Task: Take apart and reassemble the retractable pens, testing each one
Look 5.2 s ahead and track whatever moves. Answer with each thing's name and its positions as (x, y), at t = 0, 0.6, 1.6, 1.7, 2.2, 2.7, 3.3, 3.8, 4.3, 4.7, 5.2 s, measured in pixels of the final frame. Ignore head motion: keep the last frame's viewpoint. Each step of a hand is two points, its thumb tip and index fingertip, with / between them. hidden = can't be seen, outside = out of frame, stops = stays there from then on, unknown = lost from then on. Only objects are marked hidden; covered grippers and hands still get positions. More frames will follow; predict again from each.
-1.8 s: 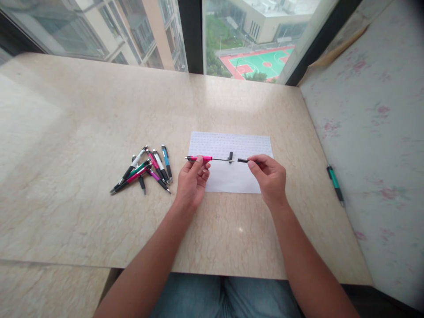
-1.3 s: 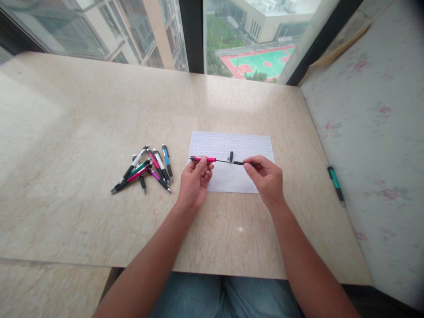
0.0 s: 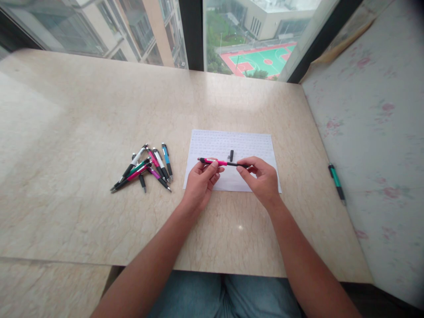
thin black pen barrel tube: (233, 164) (233, 165) (233, 165) (235, 166) (236, 167) (234, 167) (235, 168) (235, 168) (236, 169) (225, 162) (223, 160)
black rubber pen grip: (231, 155) (231, 155) (231, 155) (231, 155) (231, 155) (231, 155) (231, 155) (231, 155) (231, 155) (231, 155) (241, 155)
left hand: (219, 163)/(216, 162) (220, 163)/(217, 161) (219, 163)/(216, 161) (220, 163)/(217, 162) (221, 164)/(218, 163) (221, 163)/(218, 163) (221, 164)/(218, 162) (221, 164)/(218, 162) (222, 164)/(219, 162) (209, 158)/(208, 160) (206, 157)/(205, 159)
right hand: (239, 168)/(237, 165) (239, 166)/(238, 170) (241, 167)/(240, 172) (243, 166)/(242, 175) (243, 165)/(242, 177) (239, 169)/(241, 177) (241, 167)/(243, 181) (240, 165)/(241, 175) (244, 162)/(243, 179) (234, 165)/(234, 151) (243, 163)/(240, 150)

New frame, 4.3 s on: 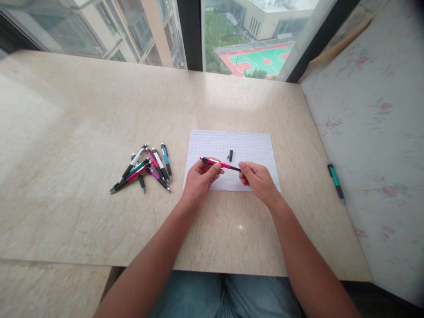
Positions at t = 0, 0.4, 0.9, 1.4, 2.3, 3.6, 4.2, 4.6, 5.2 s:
pink retractable pen: (221, 164) (211, 160) (208, 160) (206, 157) (210, 158) (206, 157) (209, 158) (212, 158) (214, 160)
thin black pen barrel tube: (235, 169) (224, 162) (221, 160) (220, 158) (223, 157) hidden hidden hidden hidden
black rubber pen grip: (231, 155) (231, 155) (240, 155) (242, 157) (238, 158) (219, 156) (223, 158) (226, 159) (228, 160)
small silver pen tip: (228, 158) (228, 158) (228, 158) (228, 158) (228, 158) hidden (239, 159) (235, 161) (236, 162)
left hand: (220, 164)/(218, 162) (208, 158)/(206, 159) (205, 157)/(204, 159) (205, 156)/(202, 157) (208, 158)/(206, 158) (205, 157)/(203, 158) (208, 157)/(204, 158) (211, 158)/(207, 159) (213, 159)/(209, 159)
right hand: (243, 162)/(242, 178) (233, 165)/(233, 151) (242, 162)/(239, 150) (249, 160)/(246, 158) (244, 161)/(242, 158) (231, 161)/(229, 149) (241, 160)/(241, 158) (238, 164)/(236, 162) (237, 164)/(235, 161)

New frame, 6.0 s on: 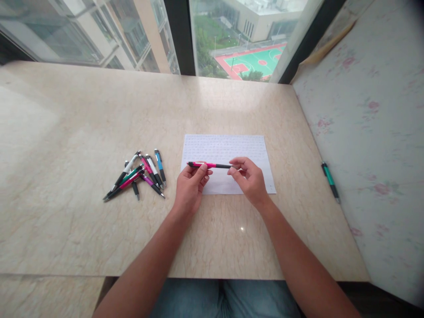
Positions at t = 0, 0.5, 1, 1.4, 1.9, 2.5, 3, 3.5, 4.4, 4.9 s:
pink retractable pen: (209, 165) (211, 166) (212, 167) (216, 169) (267, 152) (270, 152) (272, 152) (270, 153) (286, 150) (292, 149)
black rubber pen grip: (223, 166) (224, 168) (224, 169) (224, 175) (258, 162) (258, 162) (260, 160) (259, 162) (274, 155) (282, 160)
small silver pen tip: (232, 167) (233, 168) (241, 168) (247, 168) (253, 168) (252, 167) (253, 165) (252, 167) (267, 159) (277, 166)
left hand: (207, 165)/(205, 165) (209, 166)/(206, 165) (208, 166)/(207, 166) (217, 170)/(213, 171) (217, 170)/(217, 172) (216, 169)/(217, 172) (217, 170)/(217, 172) (216, 170)/(217, 172) (222, 179)/(224, 178) (227, 185)/(229, 176)
right hand: (231, 168)/(230, 164) (234, 165)/(236, 181) (224, 174)/(224, 168) (223, 178)/(220, 176) (261, 161)/(283, 137) (262, 160)/(290, 138) (263, 159)/(291, 139) (262, 160)/(288, 139) (278, 153)/(308, 139) (281, 149)/(287, 146)

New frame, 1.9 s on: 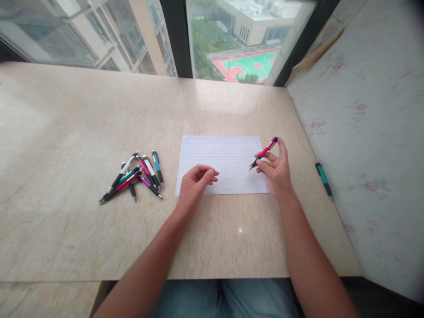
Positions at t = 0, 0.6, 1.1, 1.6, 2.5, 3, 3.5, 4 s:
pink retractable pen: (264, 153) (266, 153) (268, 153) (266, 154) (282, 151) (287, 149) (286, 158) (283, 156)
black rubber pen grip: (255, 163) (255, 162) (257, 161) (255, 162) (270, 156) (278, 160) hidden hidden
small silver pen tip: (250, 169) (249, 168) (250, 165) (249, 168) (264, 160) (273, 166) (261, 155) (260, 157)
left hand: (214, 170)/(215, 173) (214, 170)/(215, 173) (214, 171)/(215, 172) (214, 170)/(215, 173) (220, 180)/(222, 179) (224, 186)/(226, 177) (225, 187)/(226, 178) (226, 189)/(226, 178)
right hand: (258, 162)/(278, 138) (259, 161)/(285, 139) (260, 159)/(286, 139) (258, 160)/(283, 140) (274, 153)/(303, 139) (277, 149)/(283, 147) (264, 148)/(263, 157) (263, 148)/(267, 161)

